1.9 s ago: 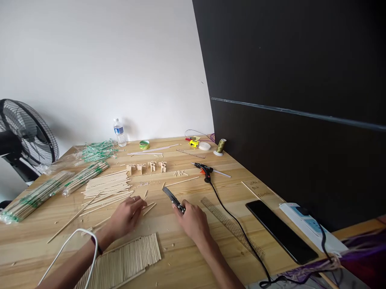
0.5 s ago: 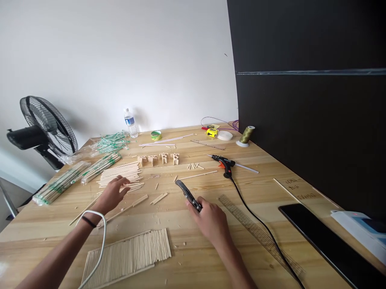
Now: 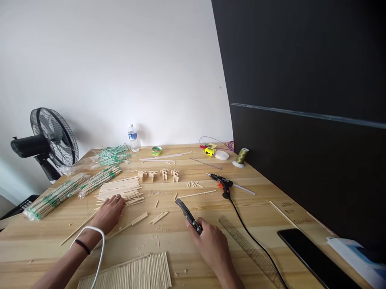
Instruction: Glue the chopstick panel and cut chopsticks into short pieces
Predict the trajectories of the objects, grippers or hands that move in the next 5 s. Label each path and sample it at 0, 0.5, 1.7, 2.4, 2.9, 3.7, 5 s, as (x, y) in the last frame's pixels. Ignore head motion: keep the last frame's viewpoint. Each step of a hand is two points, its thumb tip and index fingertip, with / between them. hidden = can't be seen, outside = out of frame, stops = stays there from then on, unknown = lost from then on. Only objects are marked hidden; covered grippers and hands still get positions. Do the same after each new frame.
grey cutting pliers: (189, 217) (167, 199) (191, 190) (189, 191) (197, 187) (188, 194) (155, 217)
short chopstick measuring piece: (139, 218) hidden (149, 217) (149, 218) (143, 211) (142, 211) (140, 219)
wooden chopstick: hidden (154, 208) (167, 204) (166, 204) (163, 198) (163, 199) (167, 202)
left hand: (122, 204)/(124, 209) (147, 211)/(147, 219) (142, 222)/(150, 218) (146, 223)/(149, 222) (138, 217)/(142, 214) (136, 218)/(142, 214) (137, 224)/(144, 221)
right hand: (191, 221)/(195, 233) (155, 203)/(155, 206) (175, 192)/(177, 195) (173, 195)/(174, 197) (185, 188)/(185, 191) (178, 194)/(175, 193) (169, 214)/(159, 205)

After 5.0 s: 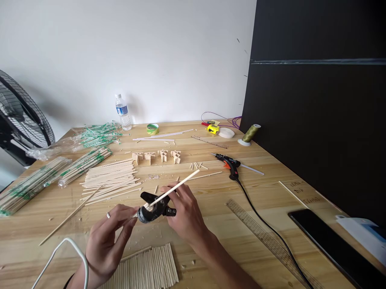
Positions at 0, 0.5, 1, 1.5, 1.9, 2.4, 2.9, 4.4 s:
grey cutting pliers: (154, 209) (155, 203) (164, 190) (160, 193) (171, 203) (184, 207) (180, 204) (188, 175)
short chopstick measuring piece: (135, 215) (136, 214) (131, 197) (132, 198) stops
wooden chopstick: (169, 191) (166, 185) (164, 178) (156, 179) (168, 170) (178, 174) (179, 173) (166, 189)
left hand: (133, 221)/(140, 219) (133, 220)/(139, 214) (132, 201)/(131, 200) (148, 205)/(151, 182) (173, 208)/(172, 184) (186, 208)/(184, 189) (179, 205)/(180, 187) (145, 201)/(148, 194)
right hand: (171, 203)/(159, 194) (171, 205)/(164, 202) (171, 197)/(172, 195) (165, 199)/(167, 198) (171, 202)/(174, 201) (183, 204)/(186, 205) (179, 202)/(183, 205) (172, 178)/(174, 188)

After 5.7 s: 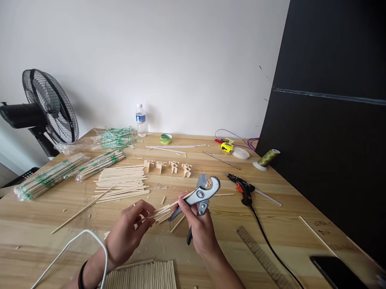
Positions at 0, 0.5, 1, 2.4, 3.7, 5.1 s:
grey cutting pliers: (200, 197) (197, 204) (197, 203) (171, 220) (158, 224) (172, 203)
short chopstick measuring piece: (159, 212) (162, 212) (163, 212) (151, 221) hidden (142, 205)
wooden chopstick: (174, 205) (173, 209) (175, 207) (175, 216) (162, 205) hidden
left hand: (153, 217)/(152, 219) (153, 218)/(158, 215) (155, 219)/(158, 213) (152, 224)/(155, 229) (157, 233)/(166, 210) (137, 225)/(142, 234)
right hand: (180, 199)/(180, 202) (176, 203)/(175, 206) (175, 205)/(176, 204) (181, 214)/(171, 211) (161, 226)/(161, 220) (176, 212)/(177, 212)

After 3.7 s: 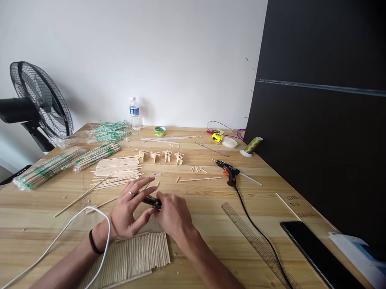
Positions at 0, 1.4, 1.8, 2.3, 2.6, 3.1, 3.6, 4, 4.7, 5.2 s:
grey cutting pliers: (153, 202) (165, 186) (167, 185) (168, 186) (170, 186) (172, 186) (173, 182) (174, 182) (197, 174) (198, 175)
short chopstick measuring piece: hidden (137, 185) (137, 185) (137, 185) (137, 185) (137, 185) (137, 185) (137, 185) (137, 185) (152, 192)
wooden chopstick: hidden hidden hidden hidden hidden hidden hidden (135, 173) (165, 185) (168, 185)
left hand: (151, 207)/(158, 188) (134, 204)/(138, 211) (134, 198)/(125, 200) (125, 197)/(129, 199) (140, 200)/(139, 204) (143, 198)/(148, 189) (123, 181)/(123, 183) (126, 178)/(127, 181) (131, 189)/(130, 188) (146, 197)/(146, 196)
right hand: (155, 205)/(156, 201) (169, 193)/(170, 194) (169, 190)/(171, 195) (169, 190)/(171, 199) (168, 190)/(173, 200) (168, 189)/(172, 198) (169, 186)/(174, 197) (165, 187)/(167, 194) (180, 175)/(183, 178) (181, 176)/(188, 178)

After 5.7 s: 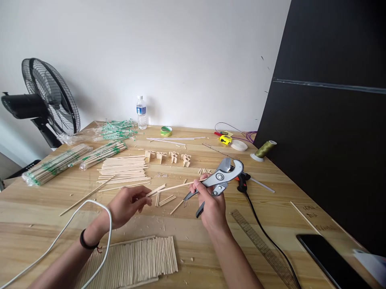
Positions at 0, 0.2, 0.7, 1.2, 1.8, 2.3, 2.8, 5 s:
grey cutting pliers: (218, 180) (215, 179) (206, 181) (204, 180) (178, 190) (171, 188) (176, 185) (169, 190)
short chopstick measuring piece: (156, 191) (156, 191) (161, 198) (159, 194) (159, 193) (157, 192) (146, 188) (145, 191)
wooden chopstick: (176, 187) (175, 187) (176, 192) (178, 187) (184, 183) (179, 176) (178, 174) (169, 180)
left hand: (150, 199)/(152, 201) (150, 201)/(154, 203) (156, 207)/(158, 210) (155, 200)/(150, 209) (152, 198)/(150, 207) (155, 199)/(151, 208) (145, 191)/(139, 195) unknown
right hand: (195, 180)/(202, 180) (194, 180)/(201, 180) (186, 182)/(191, 182) (188, 180)/(189, 184) (181, 194)/(176, 185) (176, 195)/(176, 195) (182, 192)/(182, 194) (175, 196)/(176, 200)

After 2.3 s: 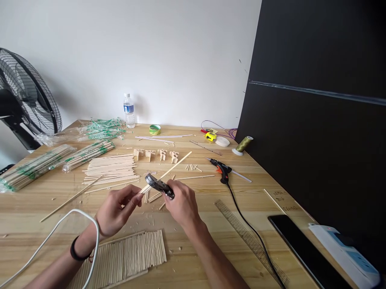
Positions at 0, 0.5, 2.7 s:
short chopstick measuring piece: (145, 189) (135, 186) (134, 189)
wooden chopstick: (167, 173) (166, 171) (158, 177)
left hand: (143, 196)/(140, 205) (134, 190)/(128, 194) unknown

